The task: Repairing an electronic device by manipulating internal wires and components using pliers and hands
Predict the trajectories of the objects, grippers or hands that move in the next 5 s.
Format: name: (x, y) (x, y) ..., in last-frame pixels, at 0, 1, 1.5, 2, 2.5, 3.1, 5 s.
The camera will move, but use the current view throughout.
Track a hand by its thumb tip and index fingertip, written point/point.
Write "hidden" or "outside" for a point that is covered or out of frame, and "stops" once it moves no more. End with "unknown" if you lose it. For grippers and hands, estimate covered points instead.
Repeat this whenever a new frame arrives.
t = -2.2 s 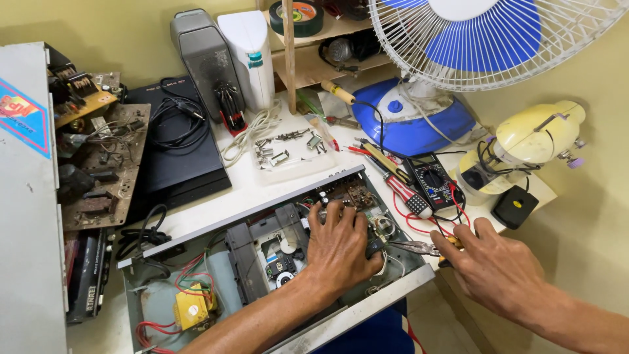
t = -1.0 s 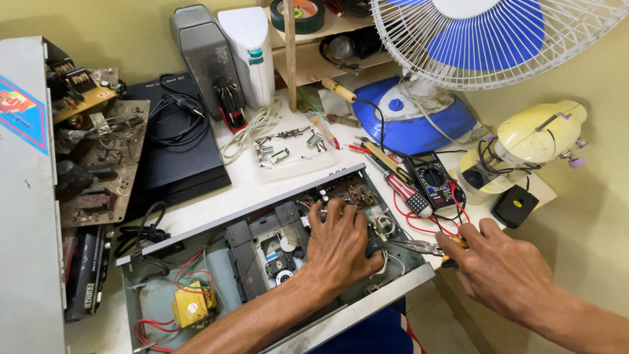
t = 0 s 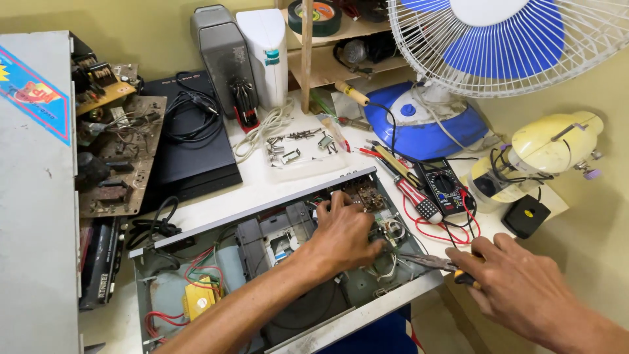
needle-nose pliers with yellow and black handles: (452, 267) (407, 299) (386, 314) (386, 314) (385, 314) (388, 309) (392, 315)
left hand: (384, 245)/(360, 237) (364, 244)/(361, 235) (380, 255)/(364, 233) (385, 268)/(368, 226) (381, 265)/(370, 222) (380, 263)/(370, 224) (374, 262)/(370, 223)

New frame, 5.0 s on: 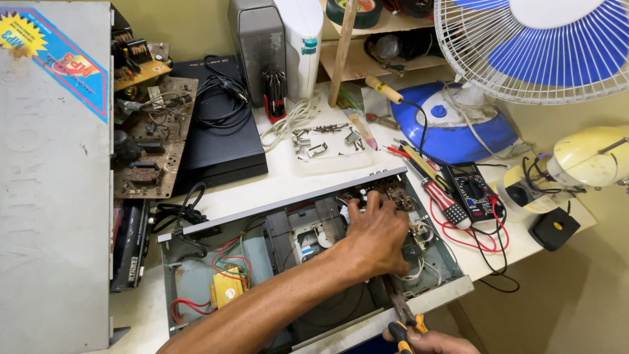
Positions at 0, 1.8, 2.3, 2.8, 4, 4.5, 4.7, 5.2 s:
needle-nose pliers with yellow and black handles: (406, 319) (405, 317) (406, 318) (406, 318) hidden hidden (393, 316) (382, 312)
left hand: (401, 266)/(397, 226) (407, 270)/(392, 237) (410, 275)/(393, 246) (409, 273)/(393, 243) (402, 279)/(391, 238) (380, 255)/(393, 251) (377, 248)/(386, 252) (376, 250)/(384, 255)
right hand: (399, 327)/(388, 337) (412, 333)/(405, 343) unknown

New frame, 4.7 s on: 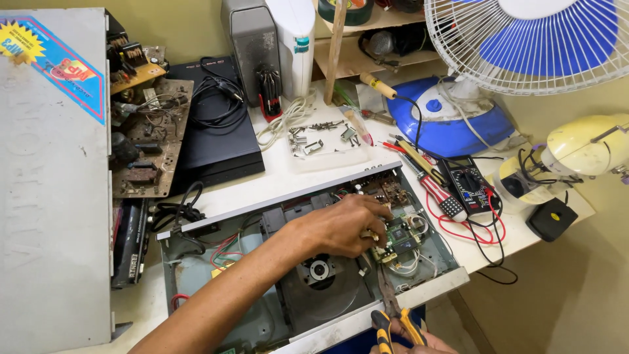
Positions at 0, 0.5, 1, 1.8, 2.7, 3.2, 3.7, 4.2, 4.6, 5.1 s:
needle-nose pliers with yellow and black handles: (393, 311) (382, 307) (384, 307) hidden hidden (387, 309) (382, 310) (378, 311) (378, 309) (382, 307)
left hand: (374, 242)/(384, 247) (374, 245)/(382, 250) (370, 243)/(382, 248) (397, 269)/(394, 227) (397, 268)/(394, 238) (395, 265)/(399, 241) (392, 260)/(396, 240) (394, 261)/(397, 237) stops
right hand: (410, 348)/(385, 324) (381, 329)/(357, 319) (379, 320)/(354, 312) unknown

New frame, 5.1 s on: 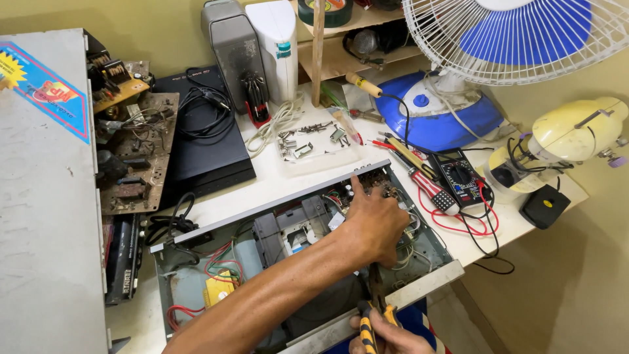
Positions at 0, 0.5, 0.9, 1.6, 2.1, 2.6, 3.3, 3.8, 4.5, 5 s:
needle-nose pliers with yellow and black handles: (378, 306) (416, 230) (444, 172) (419, 170) (419, 171) stops
left hand: (388, 258)/(390, 230) (376, 252)/(382, 226) (342, 238)/(361, 237) (350, 242)/(369, 236) (347, 239)/(372, 216) (348, 239)/(358, 226) (363, 249)/(353, 248) (354, 237)/(343, 238) (355, 242)/(349, 242) (354, 242)/(349, 242)

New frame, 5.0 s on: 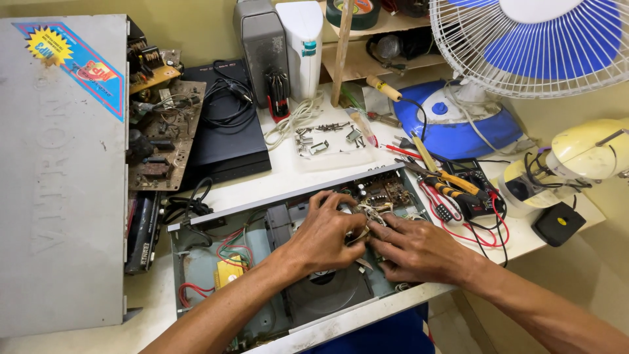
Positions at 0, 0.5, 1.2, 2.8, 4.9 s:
needle-nose pliers with yellow and black handles: (438, 177) (438, 177) (436, 179) (403, 308) (398, 310)
left hand: (363, 240)/(357, 239) (360, 237)/(355, 236) (349, 236)/(365, 215) (358, 236)/(377, 232) (365, 241)/(369, 238)
right hand: (383, 260)/(372, 242) (394, 261)/(382, 241) (436, 201)/(443, 181) (421, 323)/(421, 336) (407, 339)/(399, 330)

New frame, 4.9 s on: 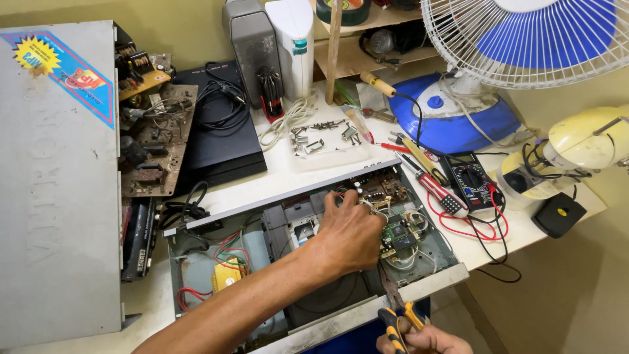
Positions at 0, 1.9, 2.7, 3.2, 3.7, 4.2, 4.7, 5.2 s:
needle-nose pliers with yellow and black handles: (399, 308) (394, 306) (389, 309) (389, 310) (389, 310) stops
left hand: (363, 240)/(367, 237) (387, 264)/(391, 221) (396, 250)/(391, 227) (394, 241)/(396, 222) (398, 248)/(400, 226) (395, 242)/(394, 232) (397, 267)/(395, 228) (398, 248)/(387, 237)
right hand: (409, 337)/(401, 328) (402, 314)/(369, 313) (389, 316)/(376, 306) (390, 320)/(381, 328) (389, 316)/(378, 327) (380, 324)/(365, 313) (384, 318)/(364, 318) (384, 313)/(362, 328)

